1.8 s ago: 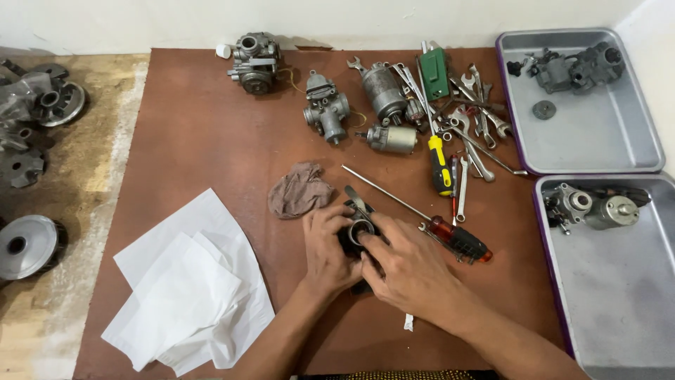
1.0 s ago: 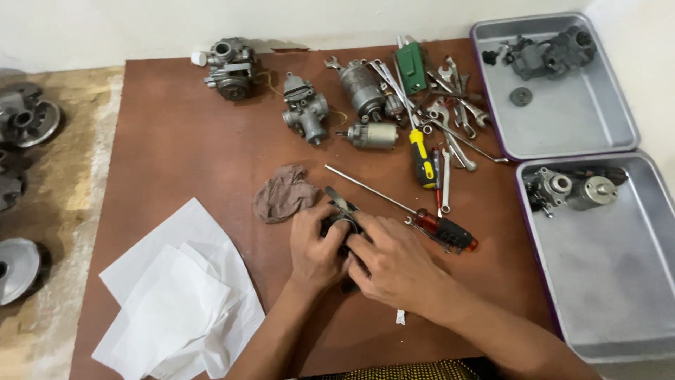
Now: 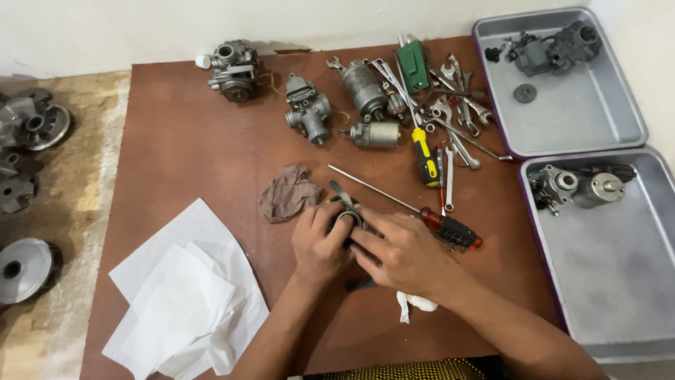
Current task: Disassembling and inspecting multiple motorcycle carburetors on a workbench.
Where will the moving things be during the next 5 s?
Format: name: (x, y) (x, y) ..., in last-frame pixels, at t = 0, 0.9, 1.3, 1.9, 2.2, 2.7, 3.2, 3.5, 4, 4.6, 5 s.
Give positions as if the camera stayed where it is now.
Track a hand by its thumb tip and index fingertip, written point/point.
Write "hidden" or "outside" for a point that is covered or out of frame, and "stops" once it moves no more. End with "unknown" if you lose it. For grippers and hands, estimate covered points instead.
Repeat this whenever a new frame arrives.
round dark gray cap: (525, 94) (525, 94) (525, 94) (525, 94) (525, 94) (525, 94) (521, 93) (526, 106) (486, 120) (394, 216) (379, 225)
right hand: (355, 242)/(349, 229) (483, 191)/(483, 176) (475, 210)/(479, 198) (513, 210)/(515, 190) (509, 210)/(511, 191) (537, 137)/(541, 121) (536, 117)/(521, 84) (525, 118)/(527, 101) (483, 131)/(486, 102) (396, 236)/(372, 220) (383, 245)/(352, 229)

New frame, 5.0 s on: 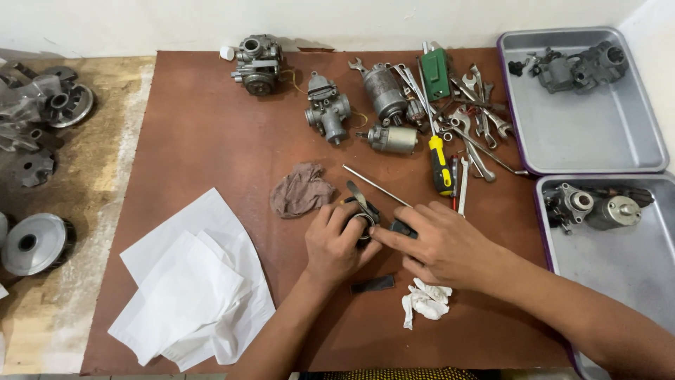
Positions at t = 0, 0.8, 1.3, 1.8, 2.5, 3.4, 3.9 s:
round dark gray cap: (402, 227) (404, 228) (401, 231) (396, 233) (371, 225) (352, 228) (350, 228)
left hand: (371, 226)/(363, 226) (376, 234)/(361, 220) (373, 235)/(367, 199) (358, 224)/(369, 200) (358, 228)/(365, 197) (358, 243)/(354, 187) (364, 243)/(343, 180)
right hand: (401, 248)/(372, 229) (403, 248)/(372, 227) (400, 250)/(371, 228) (397, 254)/(372, 231) (379, 242)/(368, 225) (364, 238)/(353, 224) (366, 232)/(351, 208)

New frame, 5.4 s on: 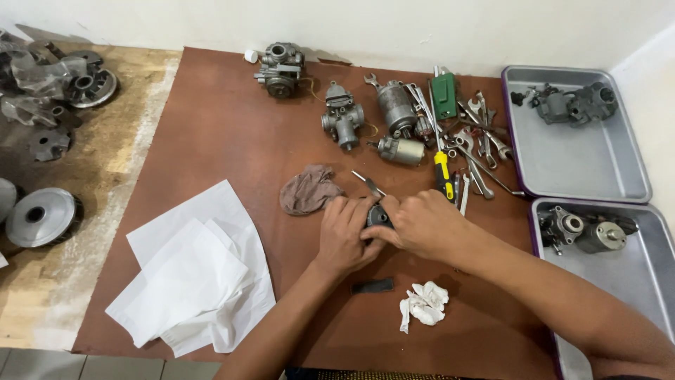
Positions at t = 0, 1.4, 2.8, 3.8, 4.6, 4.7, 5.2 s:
round dark gray cap: (379, 216) (391, 216) (402, 205) (428, 217) hidden hidden hidden
right hand: (370, 233)/(396, 209) (379, 227)/(384, 202) (396, 214)/(392, 193) (426, 226)/(436, 208) (411, 236)/(399, 211) (405, 235)/(395, 209) (404, 236)/(391, 211)

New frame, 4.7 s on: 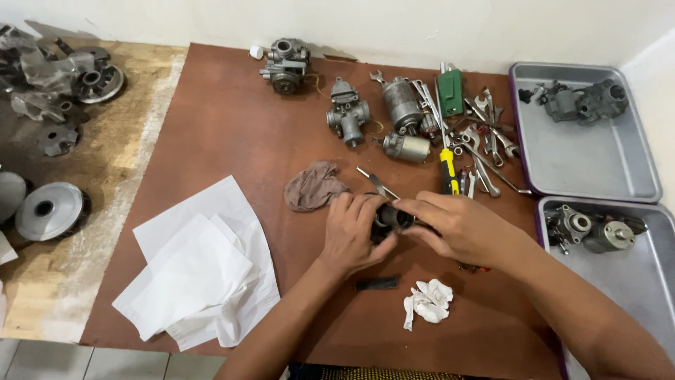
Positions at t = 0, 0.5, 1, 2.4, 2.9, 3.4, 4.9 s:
hollow metal throttle slide cylinder: (394, 217) (392, 219) (389, 216) (394, 210) (398, 204) (400, 204) (390, 215)
left hand: (397, 229)/(388, 198) (401, 230)/(384, 199) (398, 227)/(386, 198) (406, 233)/(384, 198) (403, 235)/(380, 185) (402, 234)/(378, 184) (399, 236)/(372, 183)
right hand: (409, 231)/(399, 205) (407, 232)/(395, 207) (396, 232)/(389, 205) (404, 219)/(401, 213) (403, 208)/(404, 206) (408, 209)/(409, 208) (398, 223)/(397, 221)

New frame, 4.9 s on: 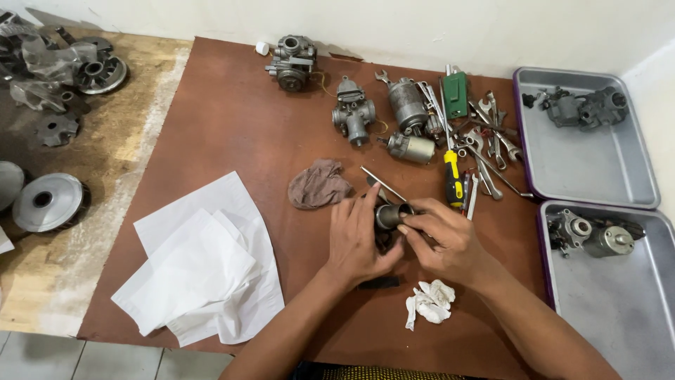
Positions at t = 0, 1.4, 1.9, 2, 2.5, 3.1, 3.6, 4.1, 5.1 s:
dark carburetor body with lever: (382, 227) (379, 232) (379, 233) (379, 233) (380, 234) (382, 231) (381, 230) (383, 231) (367, 225)
hollow metal throttle slide cylinder: (394, 215) (409, 252) (409, 253) (409, 253) (402, 251) (397, 245) (396, 242) (394, 243) (380, 223)
left hand: (402, 236)/(377, 182) (399, 263)/(383, 200) (406, 263)/(384, 208) (406, 264)/(384, 208) (400, 262)/(379, 200) (399, 263)/(381, 198) (399, 263)/(375, 194) (399, 268)/(377, 197) (388, 268)/(384, 204)
right hand: (402, 224)/(402, 221) (422, 265)/(420, 261) (417, 273)/(421, 264) (418, 274)/(422, 264) (418, 272)/(418, 261) (406, 257)/(405, 253) (406, 252)/(404, 249) (397, 255)/(399, 251) (381, 236)/(385, 234)

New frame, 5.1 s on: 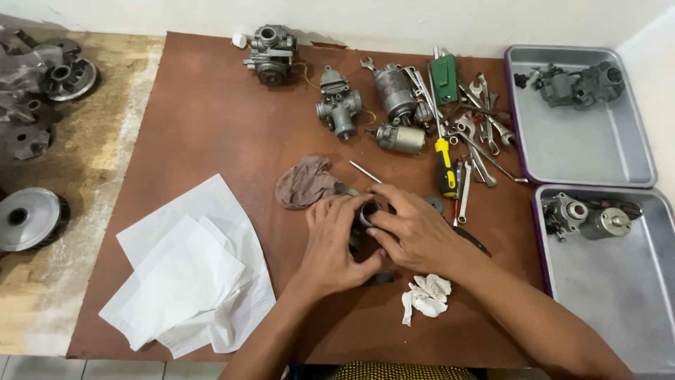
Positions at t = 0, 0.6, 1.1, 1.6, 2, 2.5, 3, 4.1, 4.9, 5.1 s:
round dark gray cap: (433, 205) (433, 205) (433, 205) (431, 202) (429, 200) (435, 199) (388, 212) (383, 210) (367, 210) (366, 210)
left hand: (381, 258)/(372, 193) (367, 236)/(362, 211) (360, 231)/(355, 219) (362, 229)/(359, 216) (362, 231)/(356, 219) (365, 233)/(356, 220) (361, 232)/(356, 218) (366, 233)/(355, 182) (362, 231)/(356, 192) (362, 229)/(356, 191)
right hand: (371, 227)/(375, 225) (374, 230)/(381, 228) (388, 229)/(390, 231) (388, 220)/(376, 210) (439, 208)/(433, 196) (435, 208)/(430, 190) (386, 231)/(379, 208) (386, 228)/(380, 210) (369, 225)/(367, 207) (369, 226)/(367, 209)

